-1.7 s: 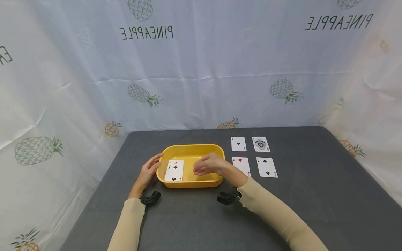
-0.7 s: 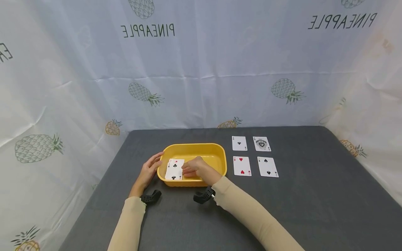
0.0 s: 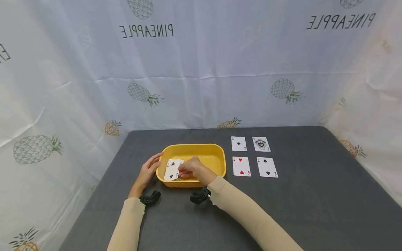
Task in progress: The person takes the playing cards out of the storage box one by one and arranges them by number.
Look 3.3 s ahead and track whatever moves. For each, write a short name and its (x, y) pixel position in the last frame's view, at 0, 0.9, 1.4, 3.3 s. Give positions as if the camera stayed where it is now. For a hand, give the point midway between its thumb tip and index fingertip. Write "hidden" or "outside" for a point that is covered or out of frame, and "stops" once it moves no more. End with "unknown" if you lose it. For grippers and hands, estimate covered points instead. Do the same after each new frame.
two of clubs card: (173, 169) (174, 165) (187, 163) (251, 156)
right hand: (177, 171) (181, 166) (194, 164) (259, 158)

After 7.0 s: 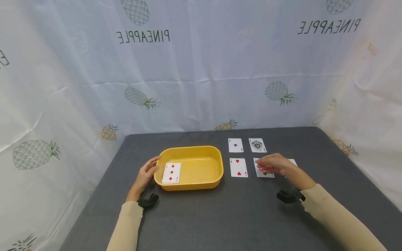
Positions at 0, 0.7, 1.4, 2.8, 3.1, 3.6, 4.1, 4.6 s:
right hand: (257, 165) (224, 165) (199, 164) (179, 170) (177, 169) (175, 171) (178, 171) (178, 170)

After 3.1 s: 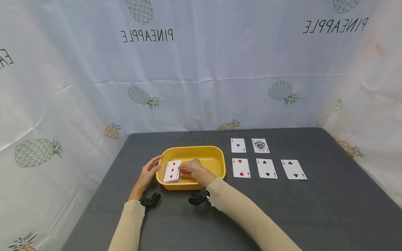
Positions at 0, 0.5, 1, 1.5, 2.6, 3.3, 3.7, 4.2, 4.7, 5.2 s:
three of diamonds card: (173, 170) (173, 170) (174, 170) (175, 168) (190, 163) (208, 163) (221, 167) (237, 177) (244, 190) (247, 198)
right hand: (179, 169) (177, 171) (180, 171) (180, 170) (196, 166) (216, 166) (228, 169) (244, 179) (251, 194) (253, 201)

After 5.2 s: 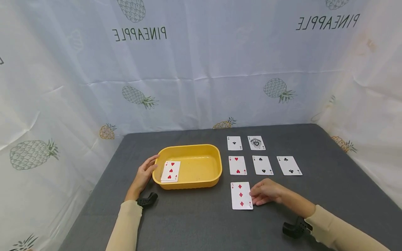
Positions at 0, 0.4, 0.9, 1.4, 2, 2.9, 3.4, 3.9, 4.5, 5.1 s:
right hand: (249, 198) (250, 199) (251, 200) (241, 189) (219, 172) (193, 166) (183, 167) (178, 169) (173, 168) (173, 169)

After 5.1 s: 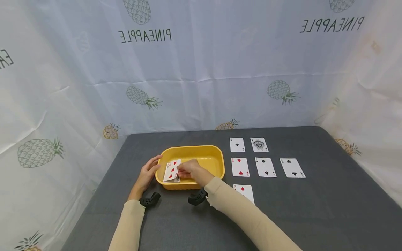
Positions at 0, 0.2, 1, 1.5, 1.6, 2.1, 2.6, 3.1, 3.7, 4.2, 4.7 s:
three of hearts card: (173, 169) (173, 168) (188, 159) (202, 158) (205, 158) (218, 162) (235, 168) (251, 178) (269, 188) (273, 193) (275, 195)
right hand: (176, 170) (177, 168) (194, 160) (209, 159) (212, 159) (226, 163) (243, 170) (258, 179) (277, 191) (282, 197) (284, 200)

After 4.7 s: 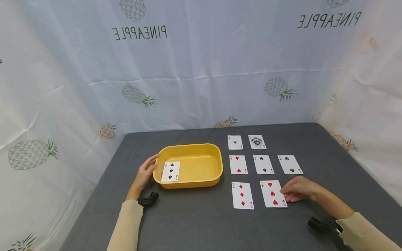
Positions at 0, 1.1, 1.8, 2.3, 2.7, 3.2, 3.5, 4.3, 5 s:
right hand: (282, 197) (268, 188) (241, 176) (217, 171) (202, 165) (188, 165) (183, 166) (178, 168) (176, 169)

